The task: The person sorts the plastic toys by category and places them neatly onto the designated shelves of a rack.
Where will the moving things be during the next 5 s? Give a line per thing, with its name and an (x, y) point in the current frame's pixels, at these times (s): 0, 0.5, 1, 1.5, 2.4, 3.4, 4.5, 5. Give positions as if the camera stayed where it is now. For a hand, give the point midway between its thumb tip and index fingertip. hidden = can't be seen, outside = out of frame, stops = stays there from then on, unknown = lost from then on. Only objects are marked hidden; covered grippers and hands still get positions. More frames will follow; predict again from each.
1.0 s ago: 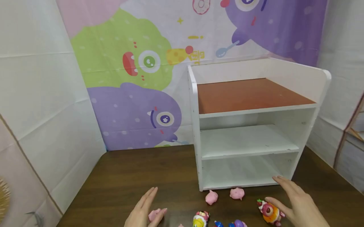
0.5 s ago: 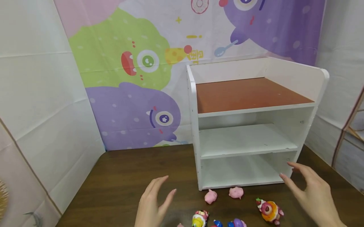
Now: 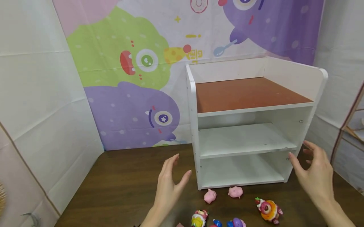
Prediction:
white shelf rack with brown top: (251, 125) (251, 125) (251, 125) (252, 124) (251, 124) (222, 127) (201, 129) (202, 128)
left hand: (183, 160) (191, 143) (194, 136) (193, 136) (193, 136) (172, 141) (156, 147) (155, 147)
right hand: (291, 147) (298, 135) (292, 131) (288, 132) (287, 133) (262, 135) (244, 137) (243, 138)

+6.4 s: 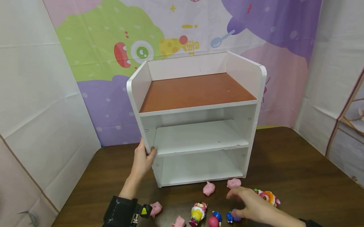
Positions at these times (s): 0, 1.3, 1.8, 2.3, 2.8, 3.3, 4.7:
Doraemon figure with purple hat: (233, 216) (236, 210) (236, 209) (237, 208) (238, 207) (238, 208) (246, 173)
right hand: (225, 202) (232, 200) (227, 199) (229, 201) (231, 203) (233, 202) (238, 164)

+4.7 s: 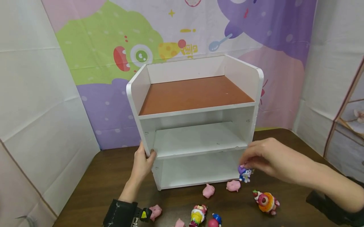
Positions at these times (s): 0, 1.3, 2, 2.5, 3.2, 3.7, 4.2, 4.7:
Doraemon figure with purple hat: (245, 173) (237, 89) stops
right hand: (237, 165) (234, 81) (230, 83) (232, 82) (234, 81) (235, 83) (233, 80) (235, 97)

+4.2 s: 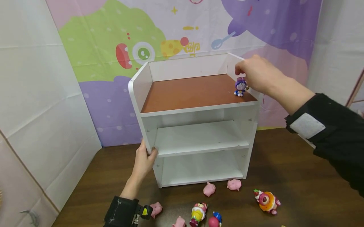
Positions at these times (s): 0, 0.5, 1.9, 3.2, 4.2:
right hand: (236, 78) (238, 96) (212, 203) (206, 216) (216, 211)

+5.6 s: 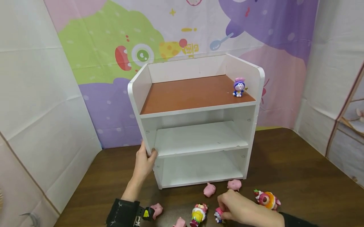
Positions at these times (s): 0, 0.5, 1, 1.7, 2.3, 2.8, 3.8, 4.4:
Doraemon figure with pink hat: (219, 215) (220, 217) (222, 196) (230, 148) (228, 107) (220, 94) (214, 92) (215, 92)
right hand: (218, 209) (219, 205) (221, 184) (230, 138) (229, 99) (219, 86) (217, 83) (216, 81)

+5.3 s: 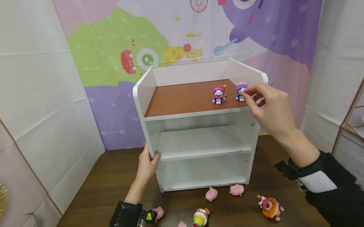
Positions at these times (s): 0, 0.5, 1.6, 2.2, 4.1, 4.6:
left hand: (156, 145) (156, 145) (156, 147) (158, 145) outside outside
right hand: (240, 95) (260, 113) (245, 134) stops

